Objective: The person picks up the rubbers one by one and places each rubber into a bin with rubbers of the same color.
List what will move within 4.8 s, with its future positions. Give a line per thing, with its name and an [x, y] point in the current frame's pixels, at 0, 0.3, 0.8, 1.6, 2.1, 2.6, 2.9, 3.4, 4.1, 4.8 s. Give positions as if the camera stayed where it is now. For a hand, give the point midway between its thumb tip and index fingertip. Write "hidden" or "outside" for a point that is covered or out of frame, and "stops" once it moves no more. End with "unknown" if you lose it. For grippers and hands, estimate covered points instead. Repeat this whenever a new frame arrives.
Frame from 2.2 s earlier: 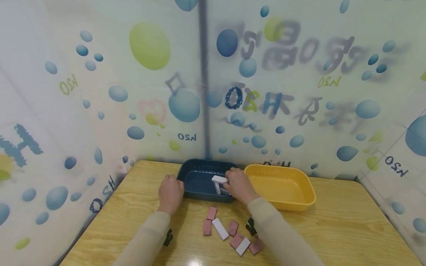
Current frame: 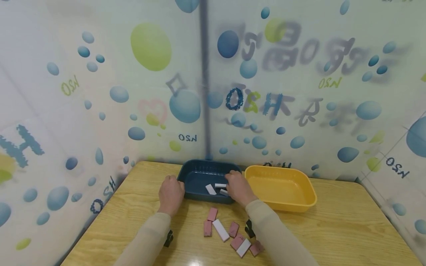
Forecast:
right hand: [223, 181] [224, 181] [227, 180] [226, 189] [225, 194] [224, 200] [224, 204] [225, 215] [224, 233] [224, 238]

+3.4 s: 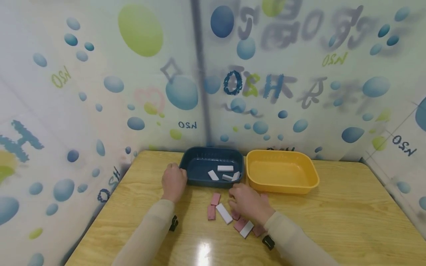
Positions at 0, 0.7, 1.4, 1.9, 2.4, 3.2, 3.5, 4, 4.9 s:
white rectangular rubber: [224, 214] [224, 214] [224, 214] [224, 213] [225, 212] [225, 206] [223, 200] [223, 190] [229, 178]
right hand: [226, 201] [226, 218] [226, 222] [225, 221] [227, 219] [225, 210] [225, 204] [226, 193] [231, 181]

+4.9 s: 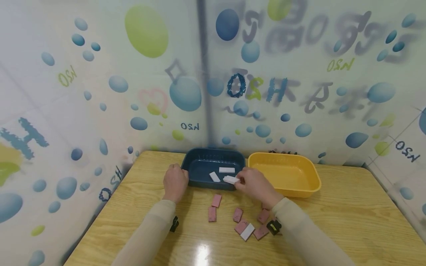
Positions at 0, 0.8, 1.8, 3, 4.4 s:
white rectangular rubber: [231, 180] [232, 178] [229, 174] [221, 173] [221, 177]
right hand: [233, 183] [232, 180] [228, 175] [222, 175] [227, 173]

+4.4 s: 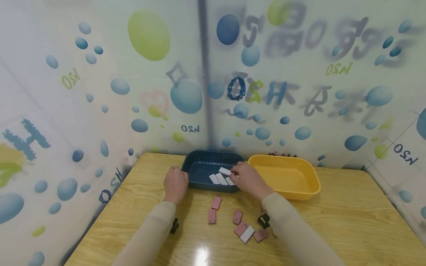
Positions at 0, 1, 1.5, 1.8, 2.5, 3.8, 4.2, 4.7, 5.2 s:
white rectangular rubber: [247, 234] [247, 234] [247, 234] [247, 234] [247, 234] [247, 233] [247, 232] [242, 230] [243, 224]
right hand: [227, 175] [238, 186] [243, 194] [245, 199] [247, 219] [248, 234] [247, 232] [244, 229] [243, 223]

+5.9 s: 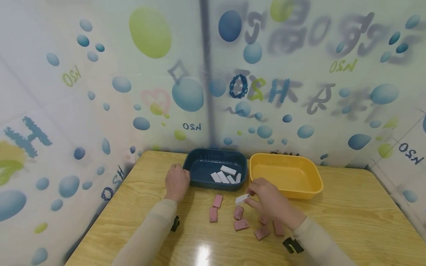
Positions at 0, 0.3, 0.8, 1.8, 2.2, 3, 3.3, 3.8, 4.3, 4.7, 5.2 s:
white rectangular rubber: [243, 199] [239, 189] [234, 179] [229, 178] [227, 180] [212, 179] [211, 178] hidden hidden hidden hidden
right hand: [243, 199] [240, 190] [234, 182] [224, 181] [222, 182] [212, 179] [210, 177] [208, 177] [218, 175] [230, 175] [244, 173]

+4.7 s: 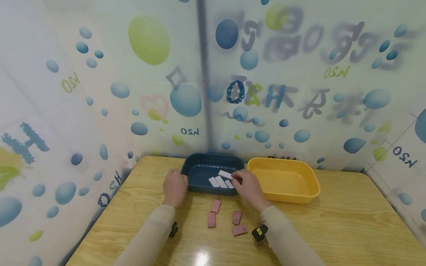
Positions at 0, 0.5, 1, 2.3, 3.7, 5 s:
left hand: [177, 178] [177, 177] [177, 178] [177, 178] [183, 186] [207, 212]
right hand: [228, 179] [242, 177] [271, 176] [318, 184] [316, 191] [317, 193]

